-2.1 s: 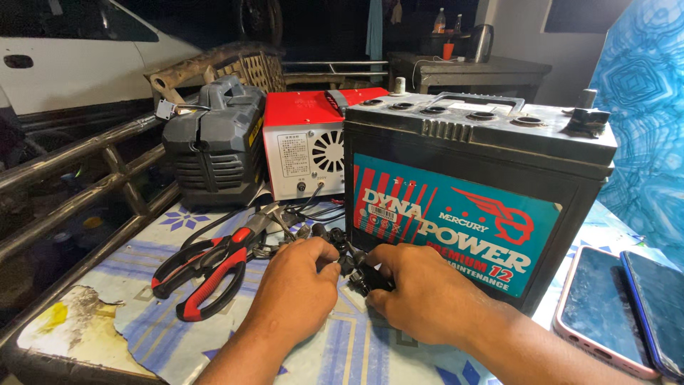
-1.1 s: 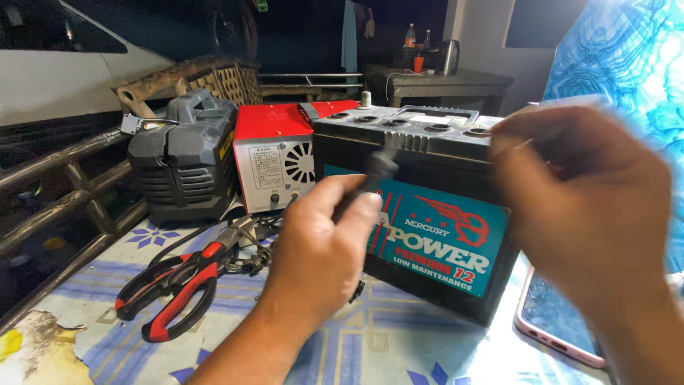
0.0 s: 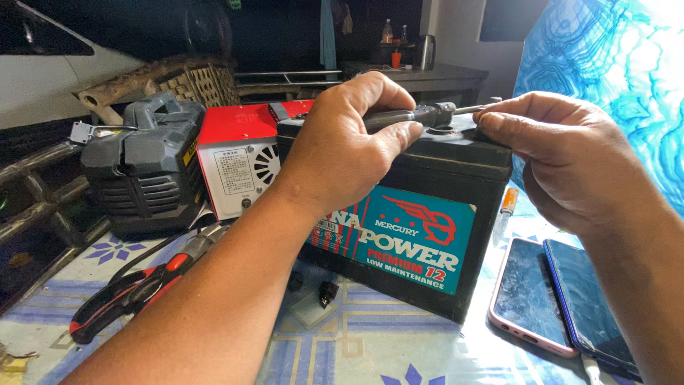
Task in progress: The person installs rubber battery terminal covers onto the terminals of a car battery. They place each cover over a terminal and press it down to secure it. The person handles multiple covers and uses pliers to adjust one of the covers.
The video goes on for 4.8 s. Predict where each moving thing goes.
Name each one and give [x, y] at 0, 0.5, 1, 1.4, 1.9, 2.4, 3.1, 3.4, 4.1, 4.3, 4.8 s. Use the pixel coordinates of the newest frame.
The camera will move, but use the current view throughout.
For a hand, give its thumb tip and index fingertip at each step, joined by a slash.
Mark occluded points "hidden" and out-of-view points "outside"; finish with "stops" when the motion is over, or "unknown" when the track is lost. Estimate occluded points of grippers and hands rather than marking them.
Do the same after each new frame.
dark-handled pen-shaped tool with metal tip: [411, 117] [399, 125] [223, 227] [250, 293] [247, 293] [266, 308] [248, 308] [248, 308] [248, 308] hidden hidden
small black battery cap: [327, 292] [327, 292] [327, 292] [318, 292] [307, 283] [308, 282] [307, 278] [300, 282] [274, 302] stops
curved metal tweezers: hidden hidden hidden hidden hidden hidden hidden [240, 258] [264, 244] [269, 240] [269, 269]
left hand: [420, 128]/[412, 115] [411, 134]/[404, 118] [248, 223]/[233, 215] [271, 293]/[264, 280] [266, 289]/[260, 272] [270, 306]/[268, 298] [228, 273]/[226, 241] [225, 266]/[229, 259] [255, 251]/[258, 255] [266, 255]/[268, 257] [270, 262]/[274, 265]
right hand: [495, 119]/[484, 116] [484, 113]/[484, 115] [327, 237]/[329, 215] [307, 308]/[305, 289] [291, 296]/[296, 272] [299, 295]/[301, 268] [303, 293]/[300, 270] [293, 299]/[294, 271] [269, 249]/[270, 254] [269, 239]/[270, 250] [275, 256]/[274, 257]

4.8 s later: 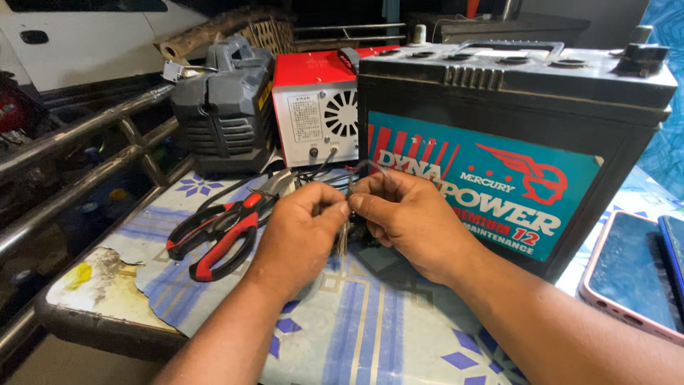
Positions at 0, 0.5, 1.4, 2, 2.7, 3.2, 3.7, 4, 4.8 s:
curved metal tweezers: [346, 212] [346, 211] [340, 198] [342, 194] [339, 201] [340, 202] [344, 203] [372, 182] [430, 104]
left hand: [346, 205]/[349, 210] [344, 209]/[346, 213] [342, 207]/[342, 217] [344, 207]/[343, 216] [340, 202]/[340, 222] [340, 205]/[339, 224] [334, 206]/[333, 220] [299, 192]/[297, 204] [301, 208]/[298, 214]
right hand: [354, 198]/[353, 200] [352, 206]/[348, 206] [349, 210]/[342, 206] [352, 205]/[342, 203] [352, 208]/[343, 206] [349, 210]/[346, 212] [359, 202]/[358, 202] [379, 178]/[378, 175] [456, 141]/[443, 133]

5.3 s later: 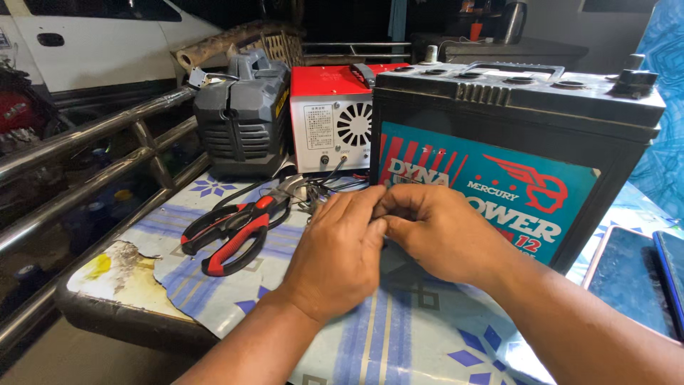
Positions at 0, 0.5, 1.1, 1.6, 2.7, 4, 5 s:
small black battery cap: [372, 243] [372, 243] [381, 263] [374, 220] [380, 209] [386, 206] [380, 205]
left hand: [379, 227]/[378, 192] [327, 197]/[328, 200] [352, 203]/[345, 208] [367, 213]/[363, 222] [370, 208]/[373, 220] [380, 218]/[377, 226] [380, 214]/[381, 225]
right hand: [380, 225]/[373, 224] [384, 254]/[386, 223] [380, 251]/[375, 244] [384, 213]/[383, 209] [390, 204]/[386, 198] [400, 192]/[398, 195] [398, 195]/[390, 193]

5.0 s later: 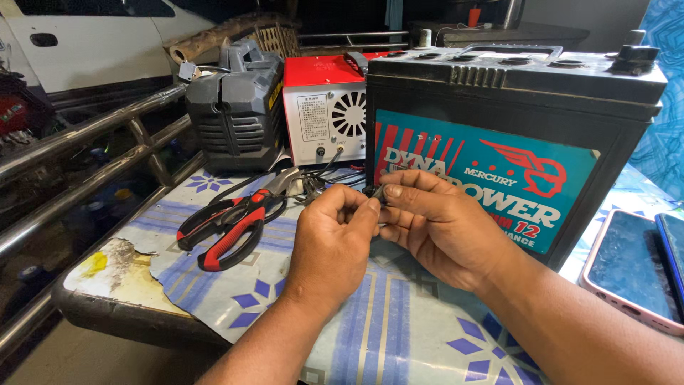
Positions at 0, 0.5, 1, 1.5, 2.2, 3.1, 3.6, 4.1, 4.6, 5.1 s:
small black battery cap: [376, 195] [384, 198] [383, 200] [379, 223] [380, 214] [380, 205] [375, 228] [381, 210] [380, 204] [379, 202]
right hand: [395, 184]/[387, 183] [398, 193]/[390, 183] [402, 193]/[393, 184] [394, 224]/[387, 216] [383, 220]/[382, 214] [398, 195]/[394, 191] [392, 225]/[384, 221] [390, 211]/[386, 198] [399, 198]/[392, 192] [390, 208]/[381, 198]

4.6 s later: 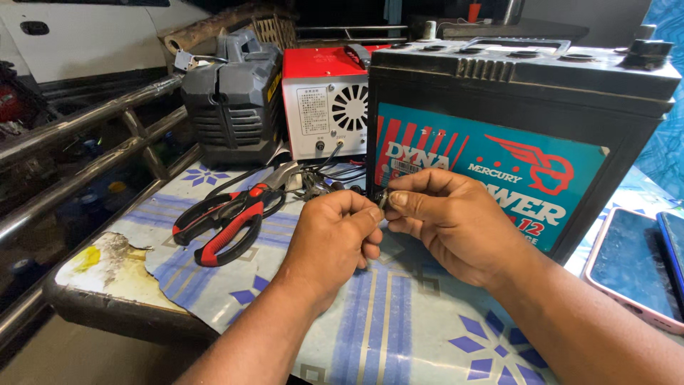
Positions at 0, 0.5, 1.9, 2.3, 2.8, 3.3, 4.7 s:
small black battery cap: [383, 200] [381, 198] [379, 204] [380, 207] [381, 210] [442, 125] [600, 1]
left hand: [380, 209]/[380, 222] [377, 208]/[377, 221] [377, 208]/[376, 222] [380, 205]/[373, 213] [379, 209]/[379, 214] [417, 112]/[415, 88] [578, 41]/[584, 7]
right hand: [402, 194]/[394, 187] [393, 204]/[384, 193] [387, 190]/[384, 224] [388, 191]/[383, 226] [386, 196]/[382, 226] [443, 133]/[444, 163] [607, 17]/outside

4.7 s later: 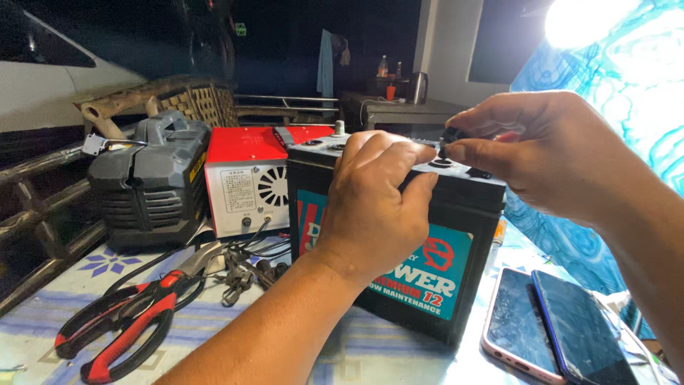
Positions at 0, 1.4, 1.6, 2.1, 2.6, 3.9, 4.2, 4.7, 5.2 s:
small black battery cap: [449, 139] [445, 151] [448, 151] [445, 154] [441, 156] [444, 156] [444, 155] [443, 152] hidden
left hand: [432, 174]/[432, 152] [397, 197]/[383, 159] [397, 198]/[384, 157] [396, 202]/[383, 159] [395, 201]/[384, 160] stops
right hand: [453, 153]/[458, 135] [456, 158]/[450, 150] [456, 158]/[448, 148] [457, 156]/[448, 152] [456, 162]/[455, 155] [457, 149]/[445, 146] [444, 152]/[449, 151] [450, 151]/[432, 145] [443, 157]/[448, 154]

